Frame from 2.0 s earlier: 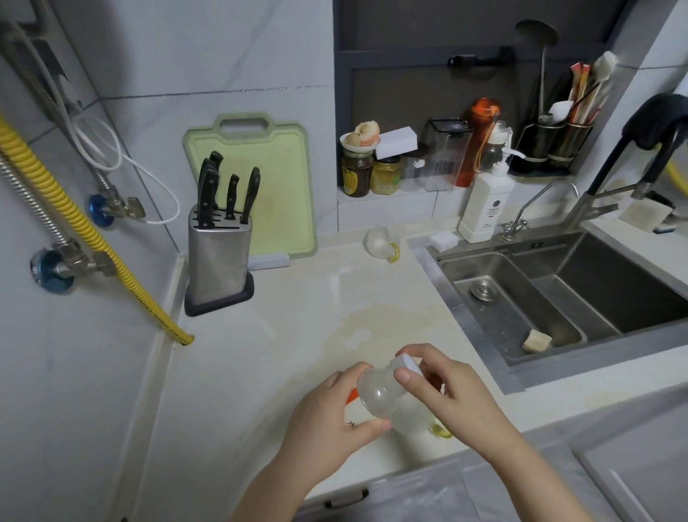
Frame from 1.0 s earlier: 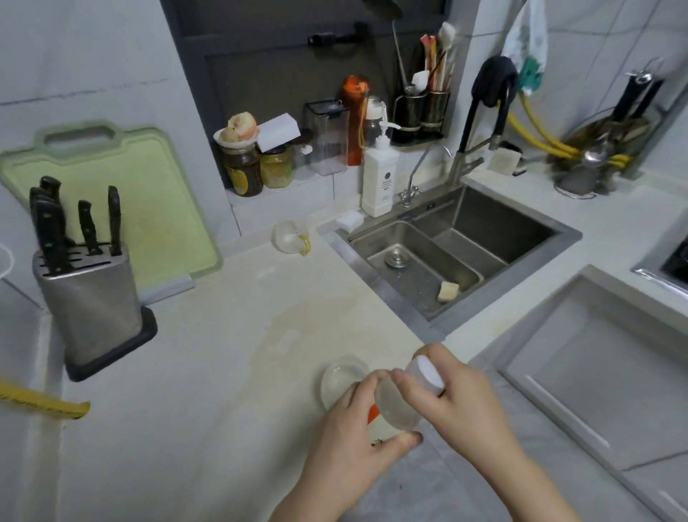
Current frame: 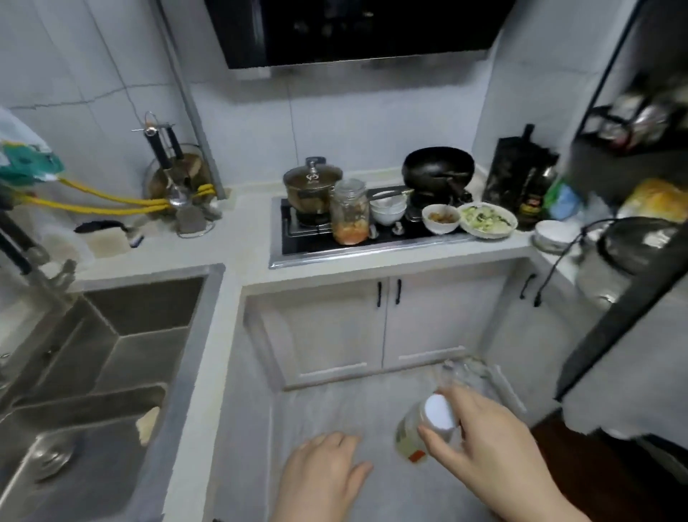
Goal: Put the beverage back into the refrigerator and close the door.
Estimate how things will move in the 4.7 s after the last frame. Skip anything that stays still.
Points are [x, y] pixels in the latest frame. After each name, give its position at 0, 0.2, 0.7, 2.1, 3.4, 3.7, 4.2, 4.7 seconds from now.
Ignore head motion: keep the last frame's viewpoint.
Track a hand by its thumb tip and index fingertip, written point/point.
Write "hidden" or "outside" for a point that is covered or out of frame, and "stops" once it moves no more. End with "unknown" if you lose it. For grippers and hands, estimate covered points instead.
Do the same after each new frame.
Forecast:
clear beverage bottle with white cap: [423, 429] [487, 456] outside hidden hidden hidden hidden hidden
left hand: [374, 467]/[365, 457] [411, 471]/[406, 456] outside unknown
right hand: [421, 436]/[432, 409] [479, 454]/[501, 432] outside unknown

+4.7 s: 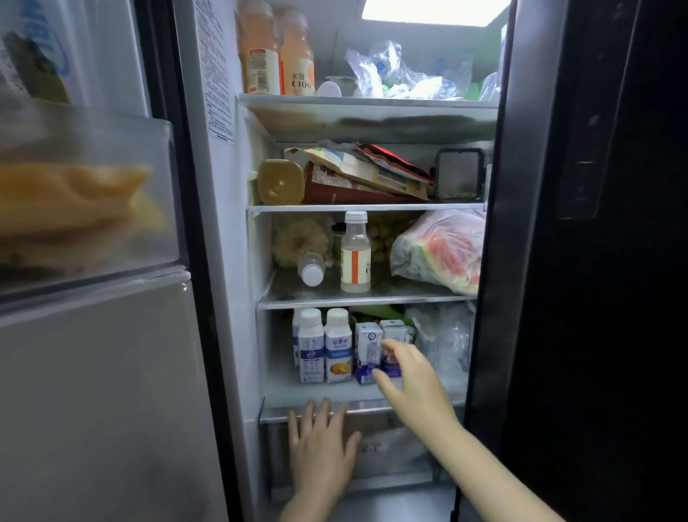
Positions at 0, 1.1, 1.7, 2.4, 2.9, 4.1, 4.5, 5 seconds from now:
dark refrigerator door with white lining: [95, 269] [95, 269] [128, 276] [145, 316] [289, 358] [322, 245] [340, 266] [387, 289]
right hand: [373, 366]/[378, 334] outside unknown

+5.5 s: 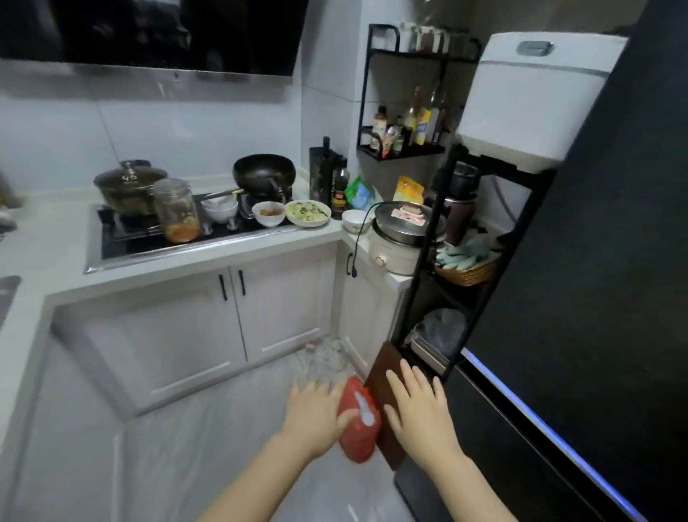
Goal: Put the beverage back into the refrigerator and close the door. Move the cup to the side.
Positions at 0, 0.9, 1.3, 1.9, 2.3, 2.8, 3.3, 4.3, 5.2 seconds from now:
left hand: [356, 406]/[343, 372] [42, 495]/[15, 498] outside outside outside unknown
right hand: [390, 430]/[395, 394] [52, 478]/[64, 446] outside outside outside outside unknown

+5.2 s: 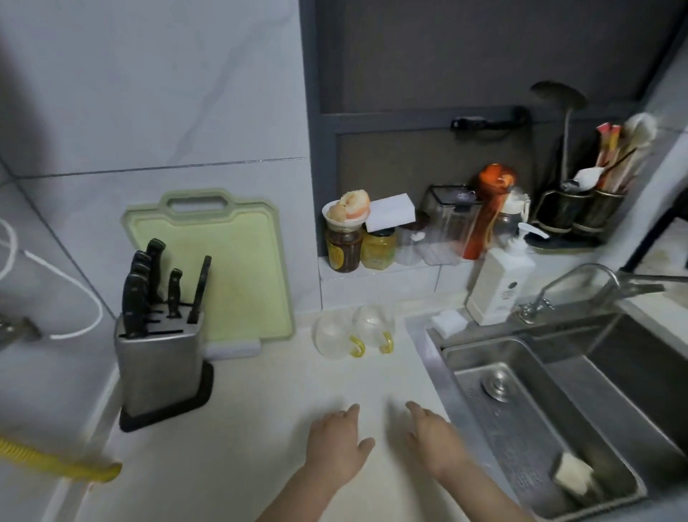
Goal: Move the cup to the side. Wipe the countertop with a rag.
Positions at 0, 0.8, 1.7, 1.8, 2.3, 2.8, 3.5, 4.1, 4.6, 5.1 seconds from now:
dark gray rag: outside outside outside outside outside outside [664, 240] [516, 473] outside outside
left hand: [371, 434]/[355, 399] outside outside outside outside outside outside [518, 446]/[525, 453] outside outside
right hand: [409, 428]/[407, 396] outside outside outside outside outside outside [597, 456]/[570, 435] outside outside

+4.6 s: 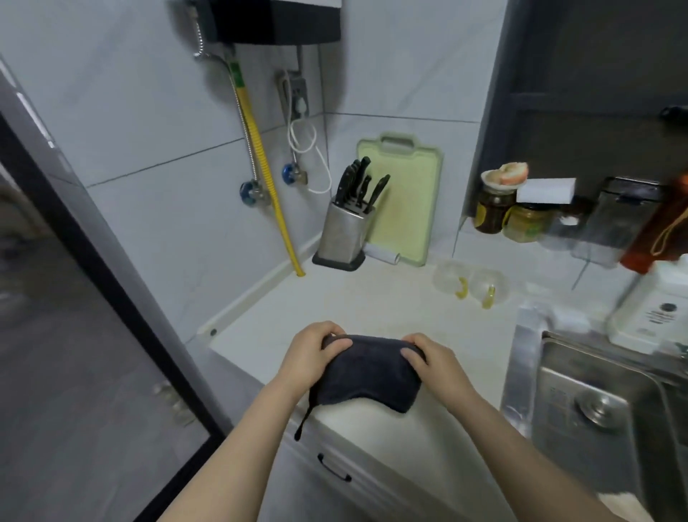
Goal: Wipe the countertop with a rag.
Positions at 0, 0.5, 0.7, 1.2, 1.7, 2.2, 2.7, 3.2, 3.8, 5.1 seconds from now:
dark gray rag: [365, 371] [314, 368] [303, 361] [308, 351] [310, 345] [363, 332] [423, 346] [480, 380] [409, 376] [411, 423]
left hand: [348, 338]/[346, 341] [281, 340]/[287, 340] [275, 327]/[280, 329] [286, 330]/[289, 317] [305, 326]/[303, 326] [363, 317]/[358, 314] [425, 333]/[419, 327] [488, 362]/[483, 358] [411, 361]/[408, 355] [411, 422]/[406, 404]
right hand: [404, 349]/[399, 349] [333, 340]/[334, 342] [328, 332]/[324, 329] [324, 336]/[324, 322] [311, 333]/[321, 336] [370, 316]/[380, 325] [434, 330]/[449, 339] [491, 371]/[508, 372] [416, 369]/[432, 374] [419, 431]/[434, 418]

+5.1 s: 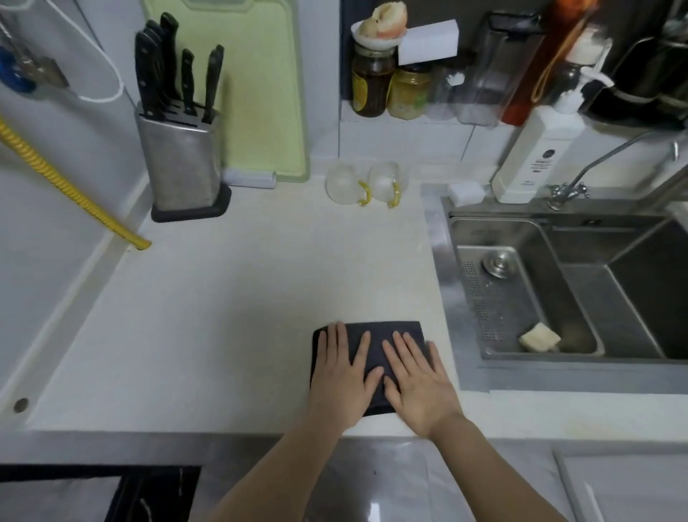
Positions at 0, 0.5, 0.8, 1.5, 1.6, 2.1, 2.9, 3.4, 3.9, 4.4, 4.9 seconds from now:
dark gray rag: [369, 364] [448, 381] [404, 394] [169, 406] [151, 409] [164, 418] [439, 437] [653, 389] outside outside outside
left hand: [377, 372]/[359, 350] [452, 399]/[441, 380] [408, 397]/[396, 378] [163, 416]/[156, 373] [145, 422]/[138, 378] [152, 440]/[157, 394] [402, 423]/[407, 412] [640, 354]/[612, 302] outside outside outside
right hand: [388, 376]/[394, 351] [472, 394]/[477, 382] [420, 407]/[434, 384] [171, 455]/[206, 415] [162, 455]/[182, 404] [194, 459]/[183, 430] [476, 452]/[481, 447] outside outside outside outside

